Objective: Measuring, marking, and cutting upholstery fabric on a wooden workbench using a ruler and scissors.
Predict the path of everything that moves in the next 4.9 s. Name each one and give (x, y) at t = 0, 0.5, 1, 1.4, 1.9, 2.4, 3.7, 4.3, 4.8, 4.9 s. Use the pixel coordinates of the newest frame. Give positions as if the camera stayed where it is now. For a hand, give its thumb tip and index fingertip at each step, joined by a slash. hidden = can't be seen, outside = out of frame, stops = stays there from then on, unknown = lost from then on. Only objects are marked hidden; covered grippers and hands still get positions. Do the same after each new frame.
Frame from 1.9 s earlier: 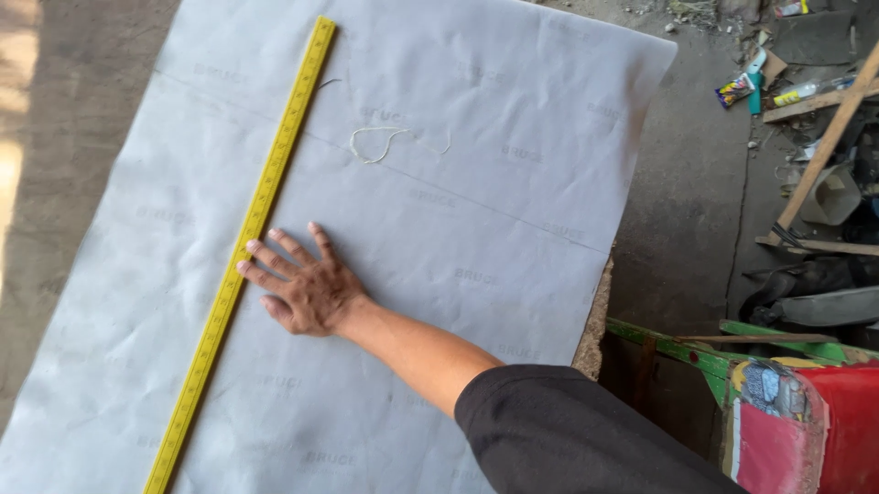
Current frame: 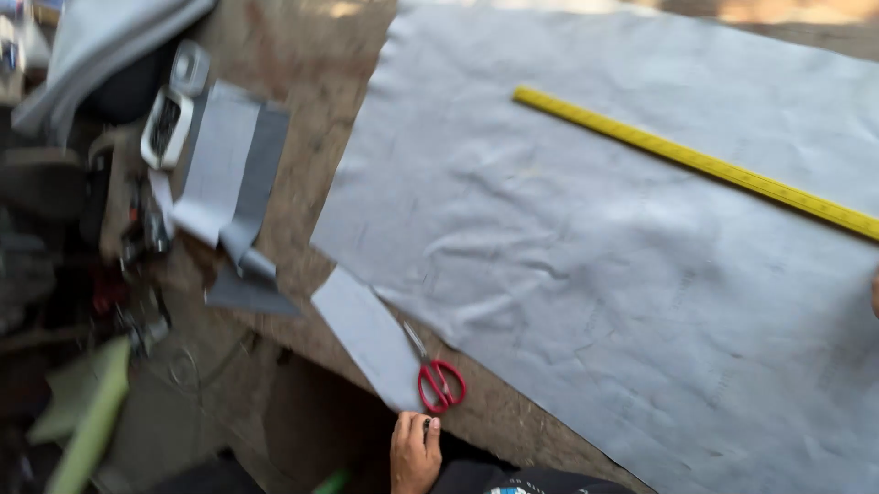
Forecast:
long yellow ruler: hidden (763, 280) (661, 329) (491, 220) (471, 183) (476, 186) (472, 181) (472, 188) (482, 178) (482, 179)
red-handled scissors: (433, 373) (418, 356) (324, 323) stops
black pen: (426, 427) hidden hidden hidden (394, 390) (392, 380) (391, 378) (390, 376) (390, 367) (388, 365)
left hand: (436, 421)/(431, 425) (440, 381)/(431, 360) (347, 338)/(331, 320) (412, 399)/(406, 361) (403, 389)/(397, 363) (396, 370)/(398, 356) (400, 367)/(393, 352) stops

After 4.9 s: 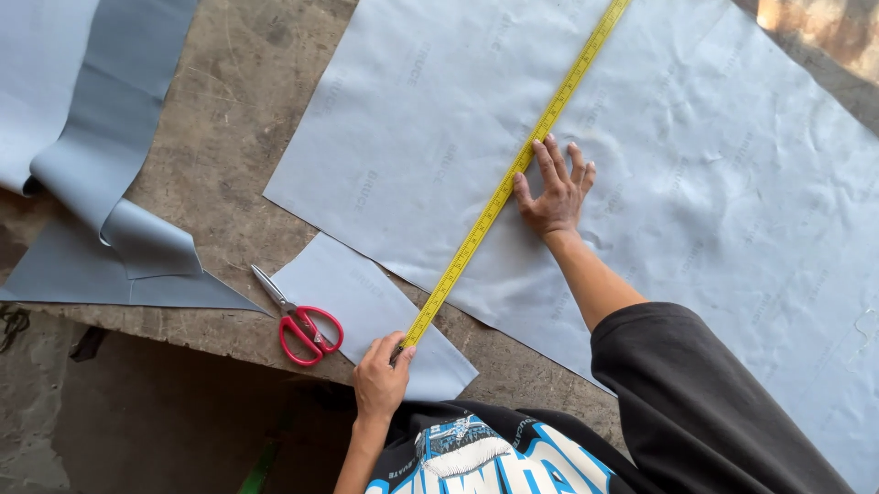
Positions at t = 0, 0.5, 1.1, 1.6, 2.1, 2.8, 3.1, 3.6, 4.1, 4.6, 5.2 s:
long yellow ruler: (538, 137) (534, 145) (545, 135) (580, 95) (584, 95) (537, 148) (531, 161) (549, 159) (539, 163) (351, 74) outside
black pen: (396, 354) (362, 358) (486, 145) outside outside (458, 259) (392, 381) (426, 336) (394, 337) (295, 291) (282, 197)
large light gray fabric sheet: (680, 199) (680, 199) (680, 199) (680, 199) (680, 199) (680, 199) (680, 199) (680, 199) (680, 199) (680, 199) (663, 222)
left hand: (412, 348)/(404, 337) (387, 340)/(386, 332) (504, 136)/(503, 134) outside outside (473, 249)/(476, 244) (410, 367)/(406, 366) (436, 339)/(419, 335) (421, 338)/(407, 341) (311, 287)/(302, 284) (283, 207)/(281, 192)
right hand: (517, 177)/(536, 144) (519, 178)/(535, 144) (516, 188)/(534, 152) (520, 185)/(542, 149) (524, 182)/(547, 146) (520, 181)/(540, 148) (523, 180)/(543, 146) (508, 259)/(528, 222) (518, 368)/(533, 343) (520, 347)/(535, 336) (534, 310)/(516, 305)

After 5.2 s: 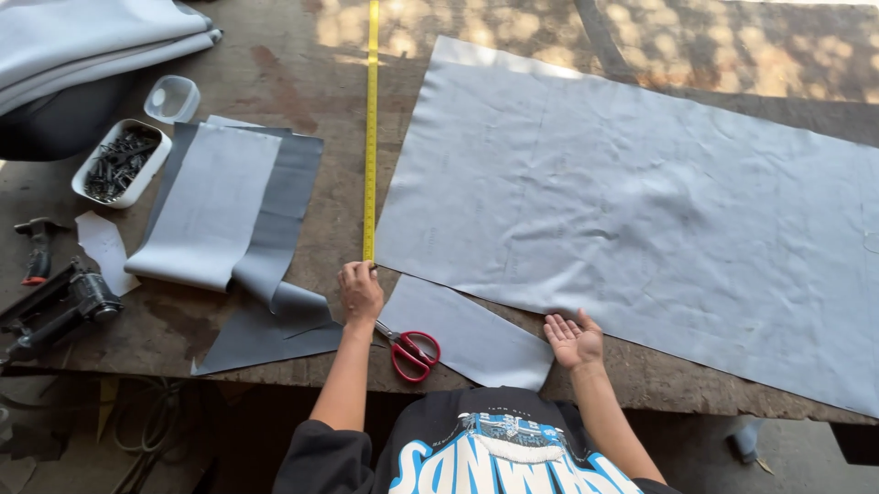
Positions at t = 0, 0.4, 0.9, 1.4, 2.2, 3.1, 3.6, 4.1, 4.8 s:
long yellow ruler: (371, 123) (366, 168) stops
red-handled scissors: (402, 349) (410, 345) (403, 352) (407, 362) (484, 352) (498, 326) (501, 317) (505, 296) (511, 276)
black pen: (371, 268) (390, 304) stops
left hand: (373, 274)/(370, 264) (437, 344)/(425, 327) (420, 370)/(404, 354) (419, 382)/(405, 385) (493, 381)/(485, 375) (503, 361)/(500, 359) (504, 349)/(501, 348) (510, 327)/(507, 328) (513, 306)/(509, 309)
right hand: (581, 308)/(567, 320) (551, 297)/(547, 313) (510, 297)/(502, 303) (497, 293)/(490, 298) (498, 307)/(500, 314) (497, 311)/(500, 324) (508, 305)/(510, 321) (506, 311)/(509, 328) (508, 313)/(512, 328)

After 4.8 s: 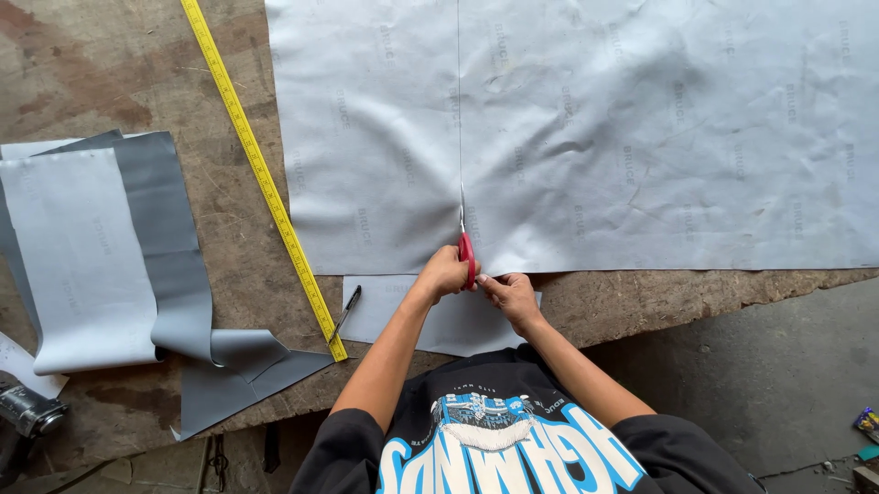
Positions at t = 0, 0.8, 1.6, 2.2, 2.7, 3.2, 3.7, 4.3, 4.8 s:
red-handled scissors: (466, 240) (464, 221) (465, 195) (459, 177) (460, 160) (460, 140) (461, 113) (461, 70) (463, 41)
large light gray fabric sheet: (618, 93) (614, 94) (616, 78) (617, 67) (615, 65) (612, 59) (612, 59) (612, 68) (607, 68)
left hand: (478, 271)/(475, 274) (475, 251)/(474, 252) (474, 224)/(472, 226) (469, 208)/(468, 210) (470, 193)/(470, 195) (471, 173)/(470, 175) (472, 145)/(470, 148) (469, 104)/(458, 97) (461, 81)/(455, 73)
right hand: (475, 275)/(483, 291) (475, 277)/(485, 297) (475, 279)/(485, 300) (475, 250)/(482, 251) (457, 240)/(468, 245) stops

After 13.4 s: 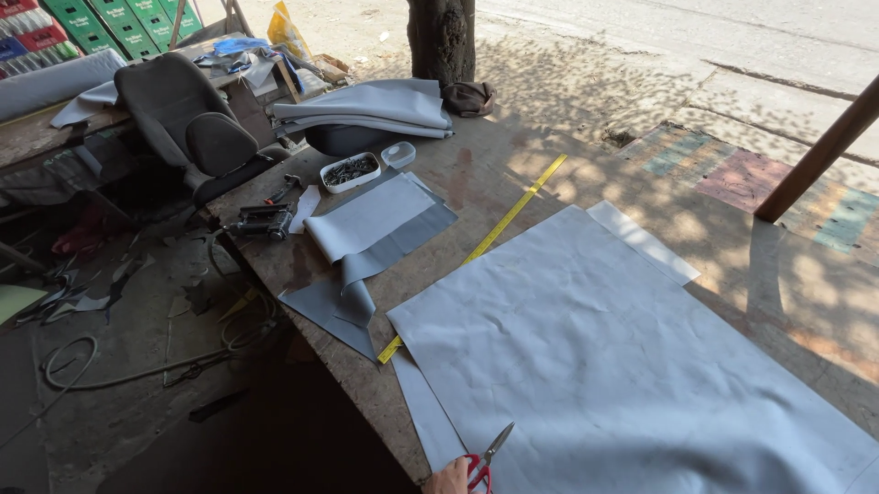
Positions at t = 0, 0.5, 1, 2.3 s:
red-handled scissors: (486, 460) outside outside outside
large light gray fabric sheet: (646, 398) (646, 398) (646, 398) outside

